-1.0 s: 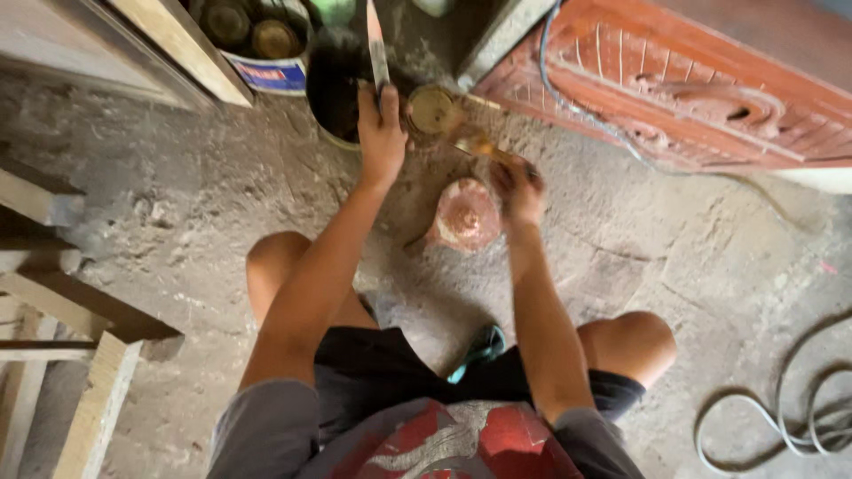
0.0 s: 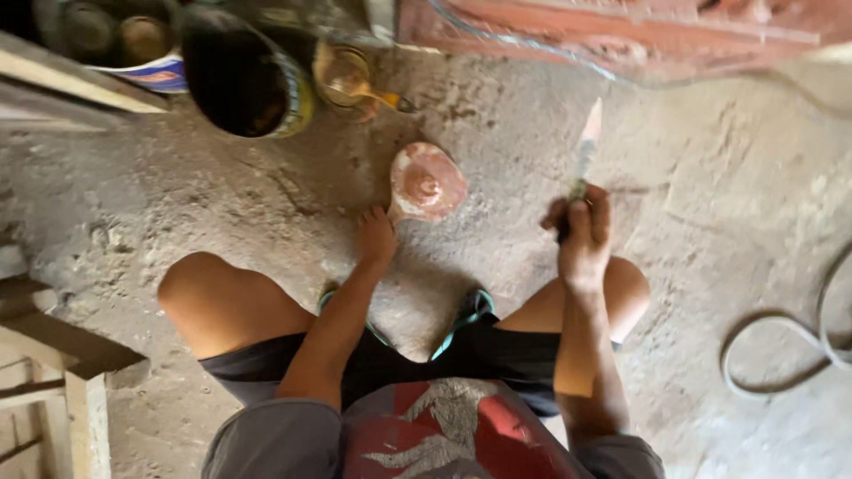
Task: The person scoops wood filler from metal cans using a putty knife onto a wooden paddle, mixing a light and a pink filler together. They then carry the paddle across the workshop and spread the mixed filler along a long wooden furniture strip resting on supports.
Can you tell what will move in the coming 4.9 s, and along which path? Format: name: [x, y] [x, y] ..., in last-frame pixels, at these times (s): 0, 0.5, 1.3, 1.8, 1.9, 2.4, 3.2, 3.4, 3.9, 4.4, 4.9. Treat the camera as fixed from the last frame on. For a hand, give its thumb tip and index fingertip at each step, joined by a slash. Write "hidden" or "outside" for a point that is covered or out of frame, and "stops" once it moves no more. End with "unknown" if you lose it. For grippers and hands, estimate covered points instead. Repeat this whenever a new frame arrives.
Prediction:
wooden paddle with pink filler: [425, 185] [530, 195] hidden hidden hidden outside outside outside outside outside outside
narrow putty knife: [583, 166] [691, 255] hidden hidden outside outside outside outside outside outside outside
left hand: [406, 206]/[385, 186] [525, 252]/[511, 234] unknown
right hand: [576, 172]/[568, 159] [706, 250]/[705, 238] unknown

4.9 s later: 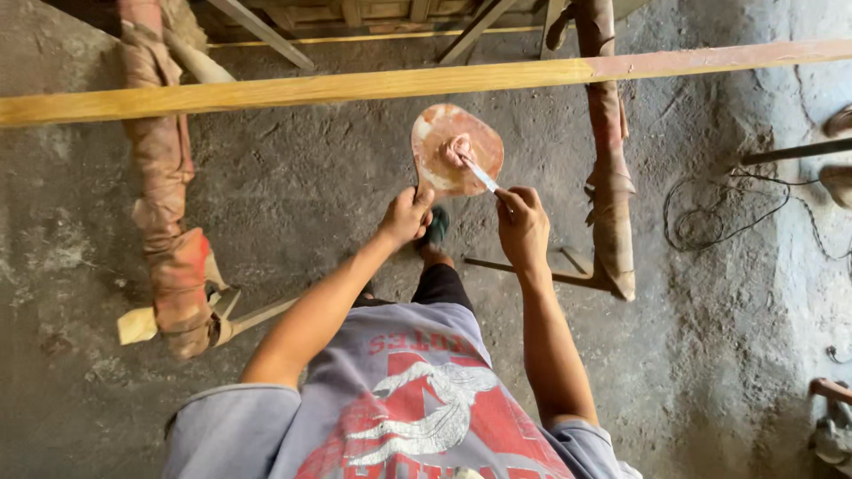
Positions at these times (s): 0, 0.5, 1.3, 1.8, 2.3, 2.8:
wooden paddle with pink filler: [455, 153] [477, 68] [469, 68] [467, 60] [466, 57] [471, 52]
narrow putty knife: [486, 180] [503, 79] [499, 73] [490, 82] [475, 94] [496, 55]
left hand: [438, 180]/[436, 198] [465, 82]/[461, 108] [456, 81]/[451, 109] [456, 71]/[448, 102] [457, 68]/[452, 95] [465, 62]/[459, 87]
right hand: [499, 199]/[498, 189] [515, 90]/[505, 76] [508, 71]/[507, 65] [494, 77]/[493, 71] [484, 93]/[479, 87] [511, 67]/[502, 65]

